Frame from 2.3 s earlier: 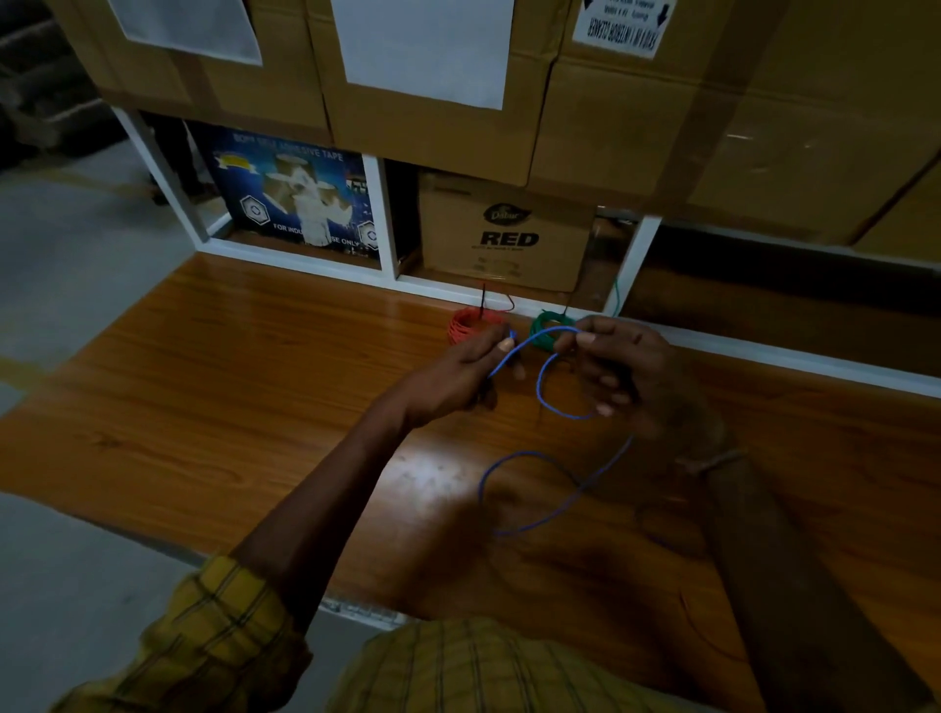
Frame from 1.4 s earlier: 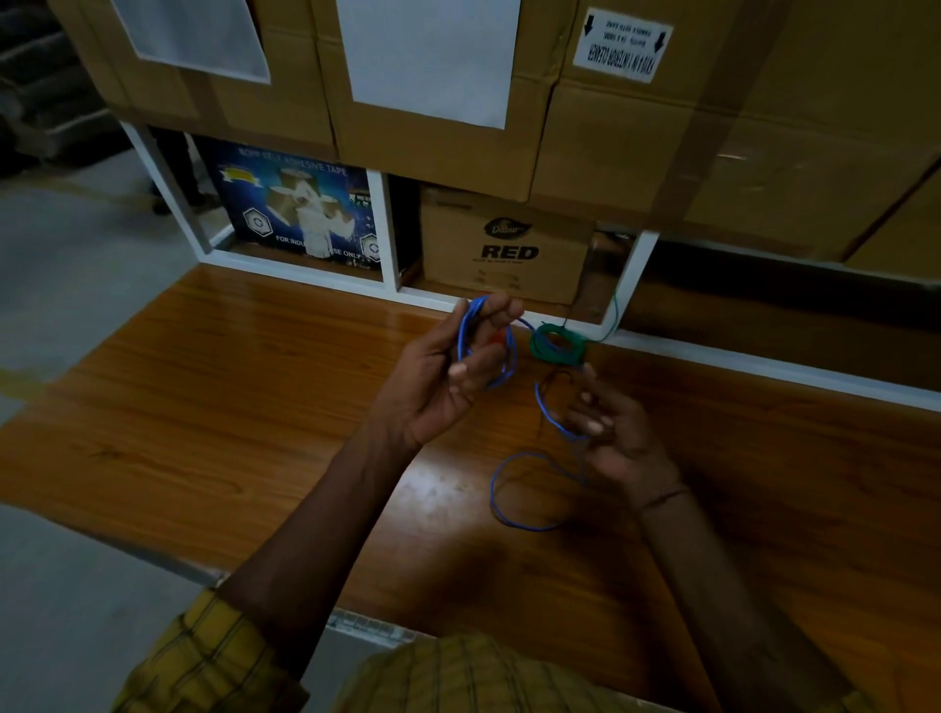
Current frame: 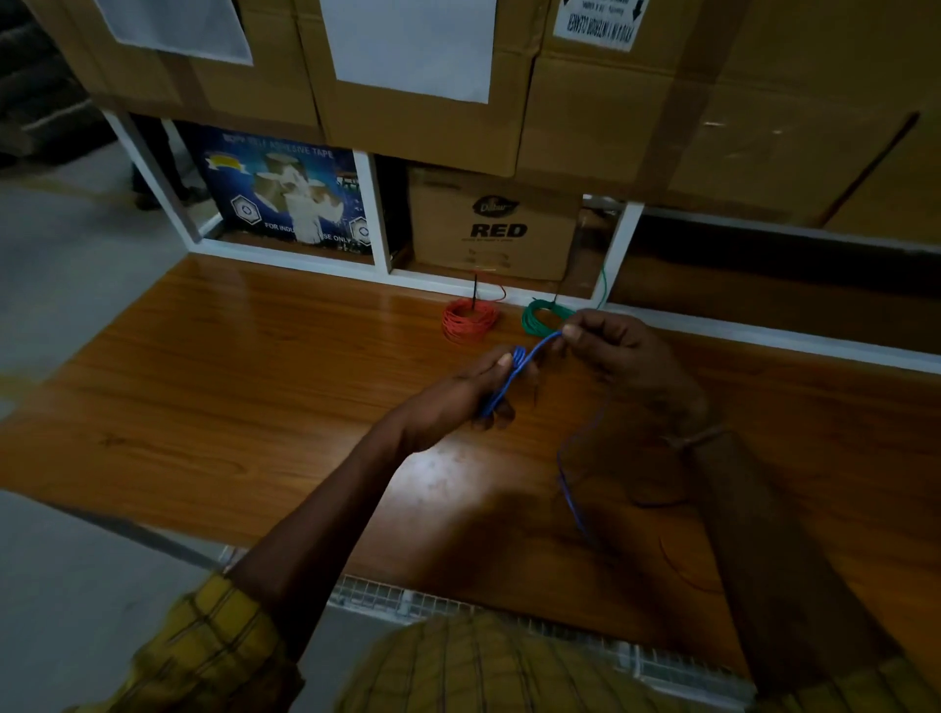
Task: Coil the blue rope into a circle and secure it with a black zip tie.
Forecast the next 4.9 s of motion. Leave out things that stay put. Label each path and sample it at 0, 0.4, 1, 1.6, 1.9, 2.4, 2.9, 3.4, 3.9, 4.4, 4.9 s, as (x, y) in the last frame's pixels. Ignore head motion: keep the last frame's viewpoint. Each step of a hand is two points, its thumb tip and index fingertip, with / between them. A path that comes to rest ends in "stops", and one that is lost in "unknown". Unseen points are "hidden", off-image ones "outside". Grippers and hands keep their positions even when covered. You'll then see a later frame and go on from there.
blue rope: (512, 373) (507, 373) (515, 364) (536, 405) (528, 379) (494, 342) (493, 357) (509, 402) (481, 363) (470, 365) (498, 425)
left hand: (508, 359)/(530, 375) (505, 350)/(544, 362) (517, 345)/(527, 340) (538, 382)/(566, 399) (524, 347)/(564, 359) (471, 306)/(499, 311) (485, 326)/(499, 335) (510, 370)/(534, 395) (469, 326)/(505, 329) (470, 351)/(481, 357) (500, 402)/(522, 422)
right hand: (567, 330)/(556, 346) (546, 366)/(536, 381) (553, 481)/(533, 471) (579, 341)/(577, 348) (546, 399)/(530, 406) (532, 463)/(532, 455) (535, 425)/(530, 410) (556, 337)/(557, 345) (509, 411)/(496, 423) (520, 396)/(527, 404) (541, 331)/(543, 328)

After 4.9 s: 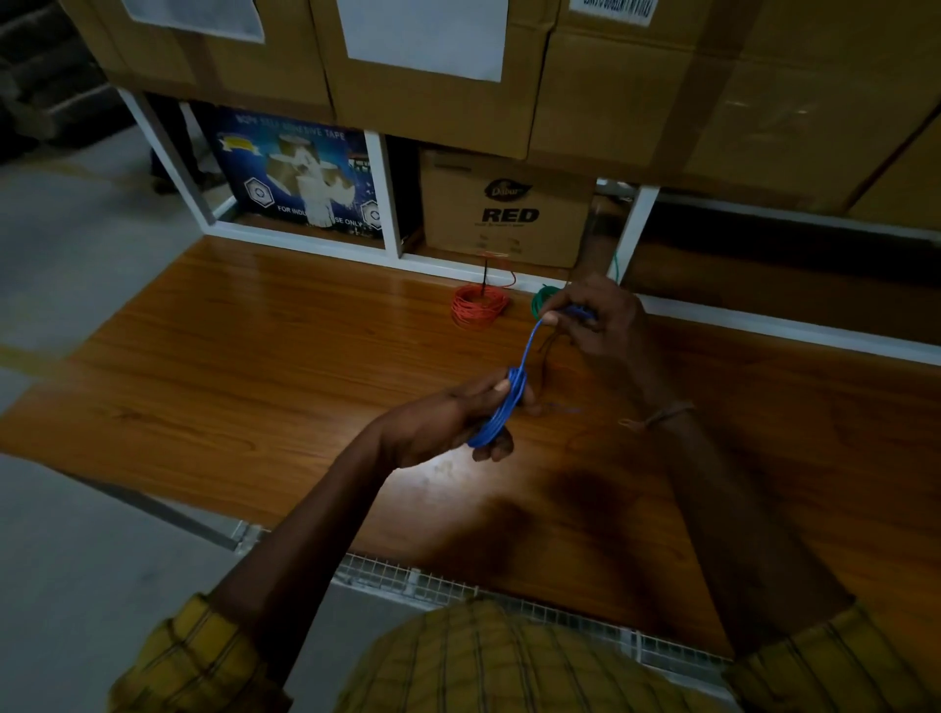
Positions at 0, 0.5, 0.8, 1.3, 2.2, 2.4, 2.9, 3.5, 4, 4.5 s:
blue rope: (503, 409) (488, 329) (470, 314) (491, 339) (500, 332) (522, 348) (549, 352) (549, 384) (516, 379) (503, 376)
left hand: (505, 386)/(527, 406) (475, 297)/(525, 297) (461, 288)/(478, 288) (492, 316)/(507, 316) (463, 277)/(491, 309) (489, 282)/(520, 321) (524, 304)/(533, 331) (524, 346)/(530, 372) (505, 344)/(505, 359) (491, 341)/(492, 355)
right hand: (548, 316)/(551, 313) (504, 404)/(494, 422) (480, 418)/(481, 387) (549, 297)/(523, 314) (555, 337)/(554, 323) (570, 327)/(572, 314) (587, 342)/(581, 335) (568, 379)/(572, 370) (553, 357)/(548, 369) (563, 330)/(559, 332)

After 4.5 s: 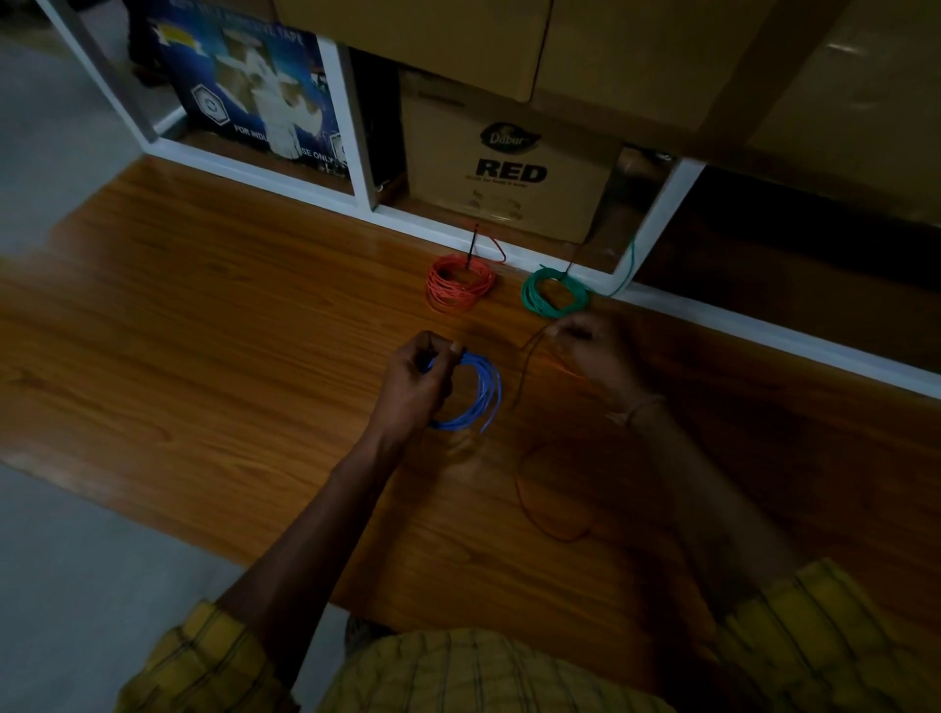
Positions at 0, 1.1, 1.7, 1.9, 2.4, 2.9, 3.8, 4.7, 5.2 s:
blue rope: (465, 391) (467, 386) (466, 393) (463, 392) (462, 406) (459, 408) (483, 418) (484, 435) (491, 433)
black zip tie: (529, 350) (535, 352) (515, 363) (501, 405) (461, 351) (469, 358) (541, 337) (509, 376) (517, 368)
left hand: (455, 347)/(456, 363) (451, 343)/(450, 357) (450, 348)/(443, 362) (444, 348)/(437, 362) (453, 356)/(446, 371) (461, 355)/(461, 366) (478, 349)/(483, 365) (488, 372)/(482, 374) (498, 372)/(497, 371)
right hand: (551, 335)/(547, 335) (530, 385)/(541, 396) (538, 377)/(537, 367) (540, 403)/(536, 392) (501, 400)/(506, 409) (503, 399)/(507, 399) (533, 370)/(530, 365) (535, 382)/(527, 403) (536, 378)/(531, 401)

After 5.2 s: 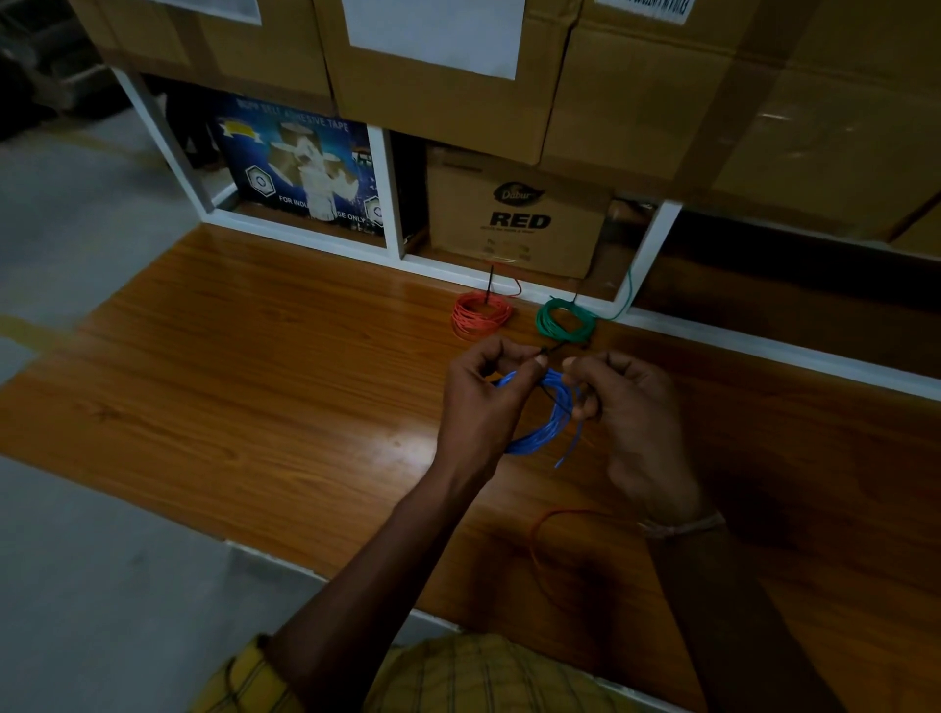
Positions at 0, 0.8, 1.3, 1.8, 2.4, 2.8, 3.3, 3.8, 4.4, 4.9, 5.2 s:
blue rope: (535, 413) (539, 414) (537, 413) (536, 413) (540, 437) (540, 438) (544, 461) (539, 450) (535, 447) (504, 410) (491, 388)
black zip tie: (553, 357) (555, 362) (558, 359) (559, 367) (571, 399) (572, 394) (578, 371) (568, 357) (552, 367) (502, 353) (489, 346)
left hand: (537, 363)/(536, 363) (540, 364)/(535, 366) (544, 366)/(542, 367) (546, 372)/(547, 370) (556, 396)/(556, 392) (554, 395)/(553, 392) (550, 402)/(556, 396) (532, 392)/(537, 402) (525, 392)/(530, 403) (491, 367)/(499, 377) (474, 367)/(481, 364)
right hand: (569, 365)/(567, 381) (571, 369)/(567, 379) (570, 362)/(562, 374) (577, 369)/(575, 383) (597, 325)/(588, 335) (569, 360)/(565, 361) (611, 319)/(606, 322) (613, 287)/(610, 292) (564, 325)/(560, 340) (530, 376)/(530, 369) (526, 385)/(527, 376)

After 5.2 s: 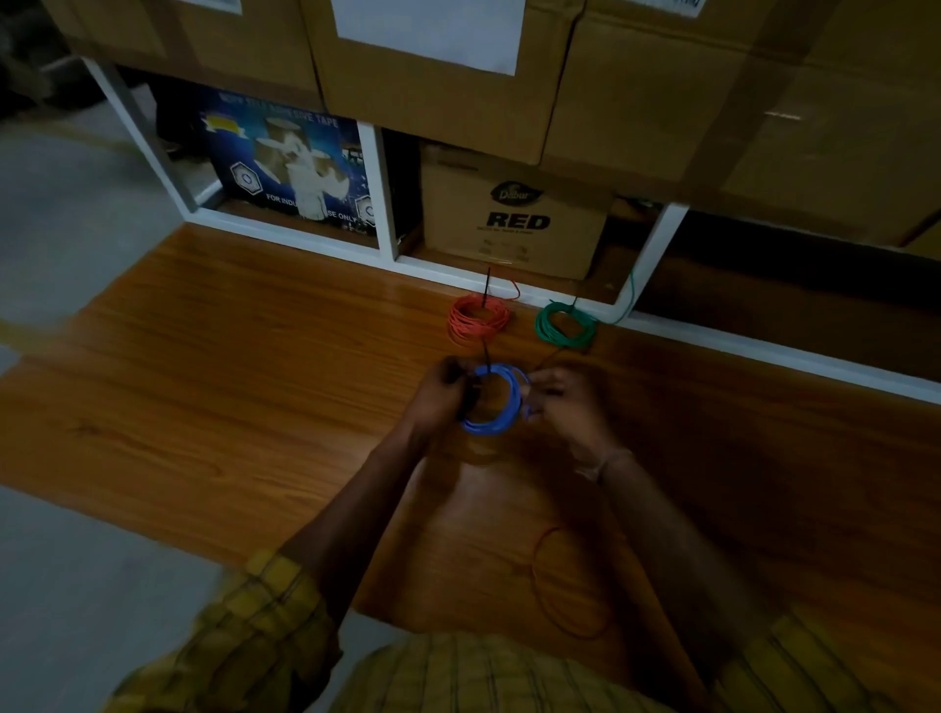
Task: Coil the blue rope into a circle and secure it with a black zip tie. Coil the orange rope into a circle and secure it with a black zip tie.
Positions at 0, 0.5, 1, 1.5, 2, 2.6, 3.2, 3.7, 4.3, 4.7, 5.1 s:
blue rope: (490, 398) (477, 419) stops
orange rope: (559, 581) (559, 581) (559, 581) (574, 582) (559, 516) (608, 500) (631, 487) (645, 488) (598, 421) (628, 443) (655, 478)
left hand: (472, 377)/(479, 374) (469, 366)/(469, 353) (550, 445)/(545, 446) (546, 542)/(509, 557) (551, 454)/(572, 440) (584, 418)/(602, 409) (615, 412)/(619, 424) (615, 452)/(625, 472) (592, 401)/(629, 395) (603, 420)/(597, 406) (641, 447)/(652, 461)
right hand: (526, 396)/(527, 386) (561, 387)/(559, 366) (623, 424)/(617, 416) (617, 497)/(619, 487) (640, 492)/(630, 473) (656, 526)/(651, 527) (653, 508)/(647, 509) (730, 451)/(718, 465) (620, 492)/(624, 515) (684, 606)/(658, 595) (721, 411)/(700, 427)

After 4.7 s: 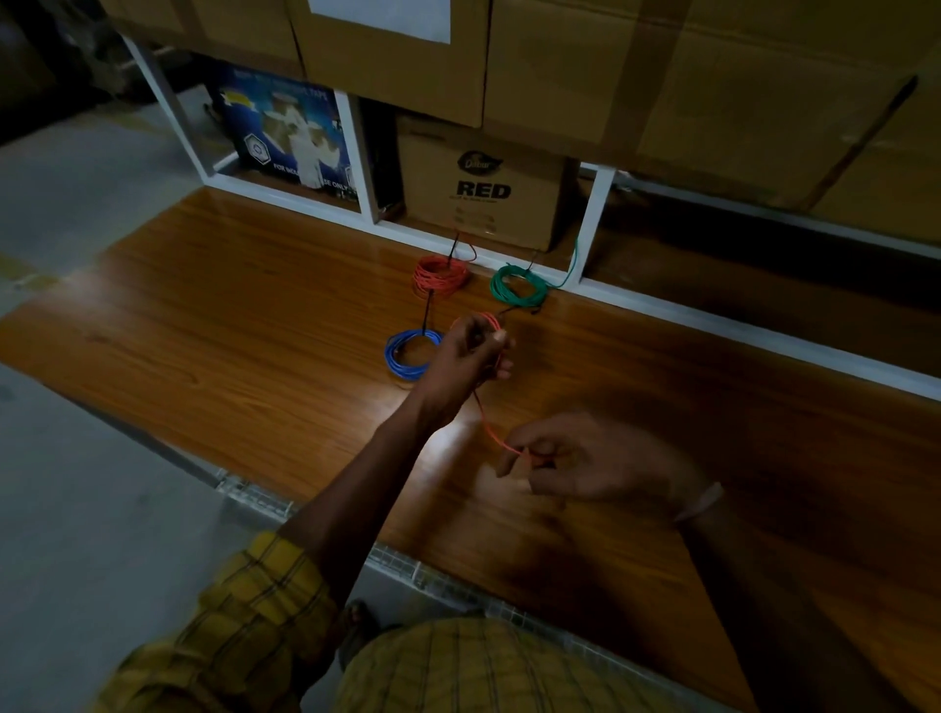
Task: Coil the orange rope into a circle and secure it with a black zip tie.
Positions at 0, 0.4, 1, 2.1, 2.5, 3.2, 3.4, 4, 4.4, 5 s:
orange rope: (493, 341) (517, 375) (500, 350) (520, 350) (503, 325) (531, 375) (513, 348) (517, 358) (524, 394) (503, 365)
left hand: (500, 341)/(503, 334) (521, 358)/(537, 377) (494, 325)/(522, 322) (518, 334)/(559, 341) (494, 300)/(514, 292) (533, 351)/(562, 369) (513, 333)/(553, 336) (518, 347)/(529, 338) (526, 375)/(544, 393) (499, 341)/(536, 332)
right hand: (523, 478)/(503, 468) (586, 327)/(574, 345) (527, 438)/(515, 439) (564, 355)/(559, 380) (521, 460)/(516, 465) (600, 315)/(596, 324) (571, 352)/(558, 371) (546, 471)/(531, 462) (619, 338)/(615, 344) (529, 470)/(520, 443)

